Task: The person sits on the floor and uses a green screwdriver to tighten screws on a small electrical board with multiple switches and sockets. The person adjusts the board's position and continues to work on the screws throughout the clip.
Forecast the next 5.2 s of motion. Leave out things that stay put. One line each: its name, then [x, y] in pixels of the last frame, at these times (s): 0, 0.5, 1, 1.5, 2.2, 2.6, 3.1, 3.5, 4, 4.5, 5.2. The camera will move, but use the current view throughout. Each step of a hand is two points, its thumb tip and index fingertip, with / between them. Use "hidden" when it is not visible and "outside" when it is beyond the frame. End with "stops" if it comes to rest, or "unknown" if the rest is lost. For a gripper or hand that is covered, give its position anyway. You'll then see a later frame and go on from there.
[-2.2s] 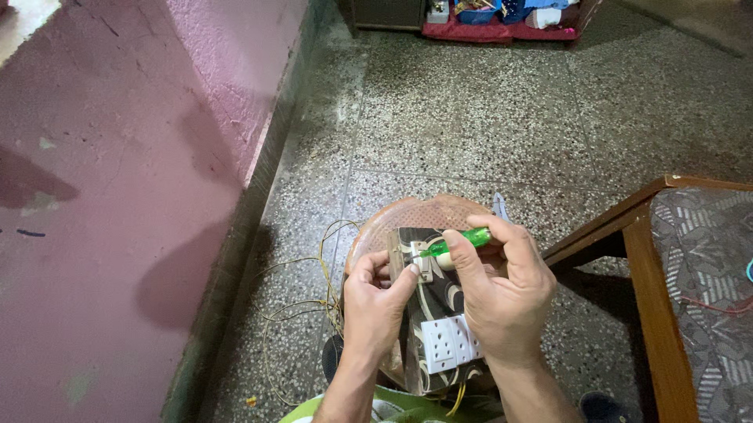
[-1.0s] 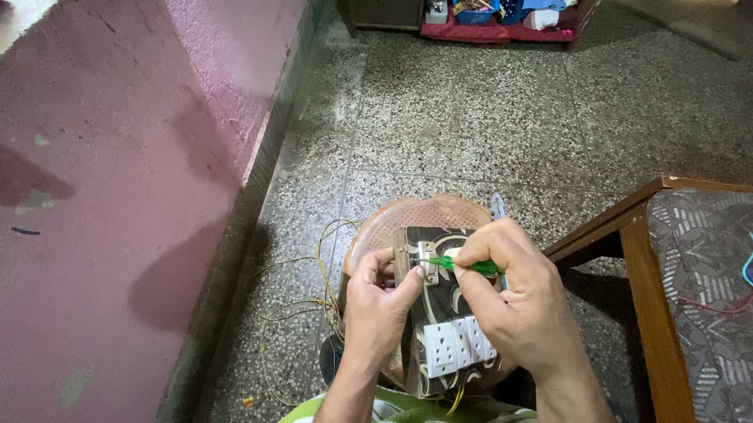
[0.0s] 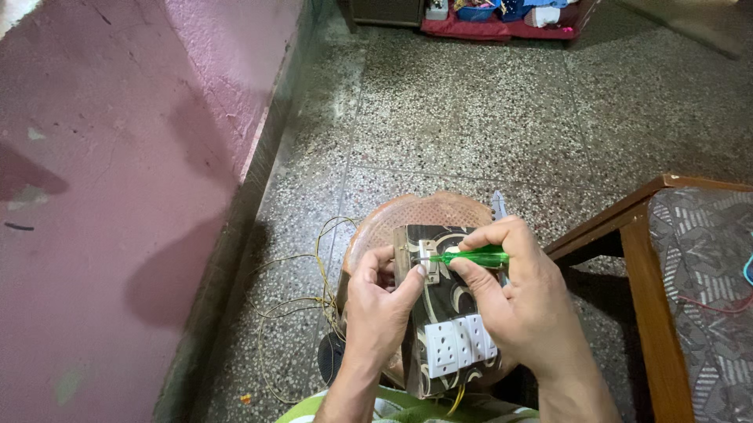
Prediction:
green screwdriver: [464, 258] [466, 257] [470, 256] [465, 256] [468, 257] [471, 260] [471, 260] [469, 263] [466, 261] [541, 261] [508, 277]
electrical switch and socket board: [445, 305] [447, 307] [448, 308] [442, 307] [440, 307] [440, 307] [447, 307] [440, 306] [435, 305] [430, 282] [428, 279]
left hand: [422, 269]/[406, 253] [422, 273]/[407, 254] [423, 273]/[408, 253] [424, 271]/[407, 253] [421, 272]/[405, 253] [423, 271]/[405, 251] [422, 269]/[410, 250] [422, 269]/[410, 250] [414, 267]/[407, 243] [384, 253]/[372, 233] [374, 252]/[357, 232]
right hand: [456, 260]/[472, 245] [463, 236]/[488, 245] [467, 255]/[483, 243] [453, 248]/[478, 230] [460, 237]/[481, 246] [460, 239]/[480, 253] [465, 259]/[482, 245] [458, 254]/[479, 251] [455, 255]/[476, 245] [549, 234]/[562, 213] [473, 287]/[480, 266]

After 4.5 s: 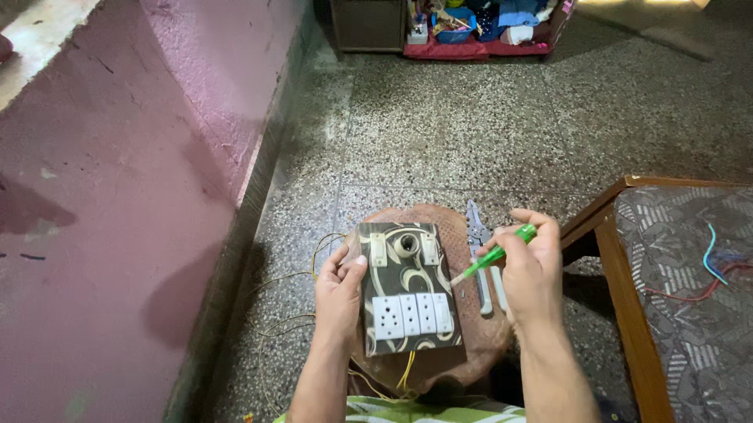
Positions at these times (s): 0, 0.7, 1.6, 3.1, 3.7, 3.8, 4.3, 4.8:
green screwdriver: [491, 255] [474, 277] [463, 309] stops
grey-handled wire stripper: [482, 250] [482, 250] [482, 250] [482, 250] [487, 258] [481, 265] [487, 289] [486, 301]
left hand: [361, 261]/[352, 244] [353, 261]/[339, 244] [365, 304]/[361, 299] [361, 303]/[363, 294] [375, 311]/[359, 290] [390, 336]/[372, 294] [395, 350]/[361, 285] [374, 349]/[362, 288]
right hand: [501, 231]/[513, 211] [443, 286]/[452, 267] [434, 311]/[448, 294] [469, 289]/[475, 270] [471, 296]/[489, 261] [474, 309]/[485, 272] [471, 316]/[474, 283] [467, 315]/[459, 297]

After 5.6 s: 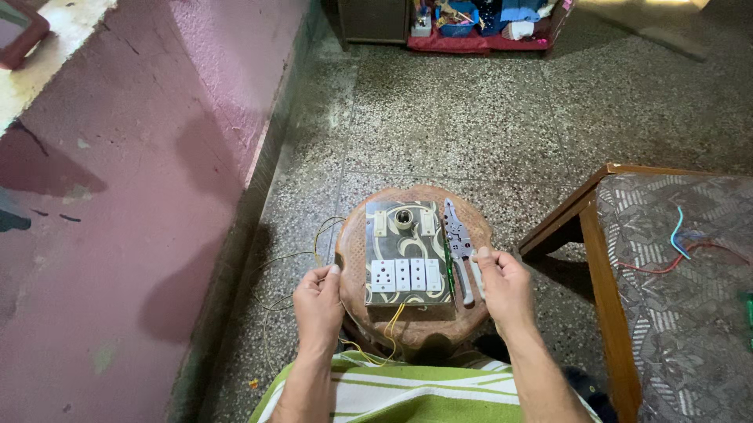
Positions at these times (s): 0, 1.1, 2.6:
left hand: [335, 269]/[340, 271] [355, 274]/[361, 270] [340, 261]/[341, 258]
right hand: [483, 253]/[473, 260] [374, 302]/[396, 262] [459, 243]/[460, 236]

